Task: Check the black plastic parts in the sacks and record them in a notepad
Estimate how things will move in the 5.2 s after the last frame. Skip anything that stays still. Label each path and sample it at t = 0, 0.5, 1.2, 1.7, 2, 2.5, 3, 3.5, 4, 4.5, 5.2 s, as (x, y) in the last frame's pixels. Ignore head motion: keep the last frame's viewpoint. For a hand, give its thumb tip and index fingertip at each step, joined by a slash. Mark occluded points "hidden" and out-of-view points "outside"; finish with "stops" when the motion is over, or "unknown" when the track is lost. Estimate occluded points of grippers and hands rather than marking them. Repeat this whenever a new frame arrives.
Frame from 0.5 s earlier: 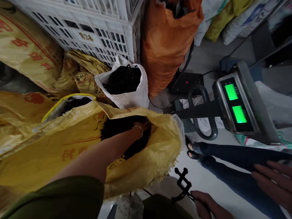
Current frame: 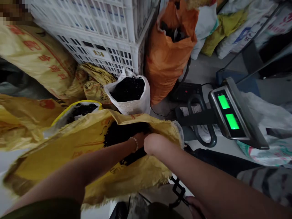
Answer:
bunch of black plastic parts: hidden hidden hidden (61, 163) (61, 167) (35, 203) outside outside (21, 209) outside hidden
black plastic lattice piece: hidden (134, 190) hidden hidden hidden hidden hidden hidden outside outside (108, 218)

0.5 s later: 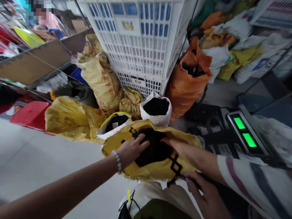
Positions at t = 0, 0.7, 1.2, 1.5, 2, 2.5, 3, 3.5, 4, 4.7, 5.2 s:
bunch of black plastic parts: hidden (145, 123) (149, 138) (143, 142) (133, 156) (129, 162) (130, 160) (132, 155) (137, 157) (144, 163) (144, 160)
black plastic lattice piece: (176, 167) hidden hidden hidden hidden hidden hidden (148, 162) (165, 161) (176, 159) (183, 158)
left hand: (139, 149)/(148, 143) (157, 131)/(153, 124) (158, 140)/(155, 138) (147, 143)/(147, 142) (134, 151)/(137, 152) (121, 147)/(133, 146) (120, 144)/(134, 142) (116, 142)/(131, 139) (116, 142)/(136, 140) (124, 149)/(144, 142) (125, 143)/(145, 140)
right hand: (181, 172)/(177, 169) (178, 116)/(156, 111) (161, 134)/(149, 128) unknown

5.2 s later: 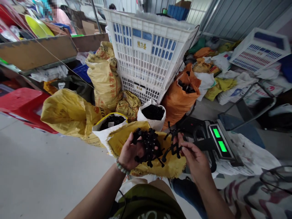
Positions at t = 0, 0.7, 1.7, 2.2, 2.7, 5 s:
bunch of black plastic parts: (148, 147) (143, 145) (143, 147) (142, 150) (142, 149) hidden
black plastic lattice piece: (175, 148) (173, 149) (171, 150) hidden hidden (156, 146)
left hand: (134, 133)/(149, 132) (127, 133)/(145, 131) (127, 134)/(145, 132) (132, 140)/(147, 137) (144, 147)/(146, 144) unknown
right hand: (182, 148)/(180, 146) (179, 147)/(180, 145) (178, 148)/(179, 145) (152, 144)/(151, 142) (157, 146)/(152, 141) (161, 139)/(158, 146)

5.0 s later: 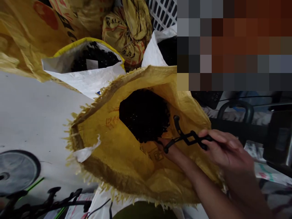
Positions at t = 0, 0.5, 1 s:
black plastic lattice piece: (189, 138) (182, 123) hidden
right hand: (212, 128)/(194, 138) (210, 110)/(193, 119) unknown

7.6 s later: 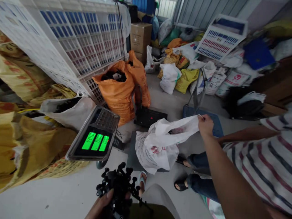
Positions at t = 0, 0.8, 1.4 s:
bunch of black plastic parts: (119, 187) (144, 168) hidden
white woven sack with red print: (160, 146) (174, 147) (156, 162)
left hand: (115, 186)/(126, 174) (144, 163)/(148, 163) unknown
right hand: (197, 117)/(198, 119) (183, 158)/(177, 158) (173, 207)/(165, 203)

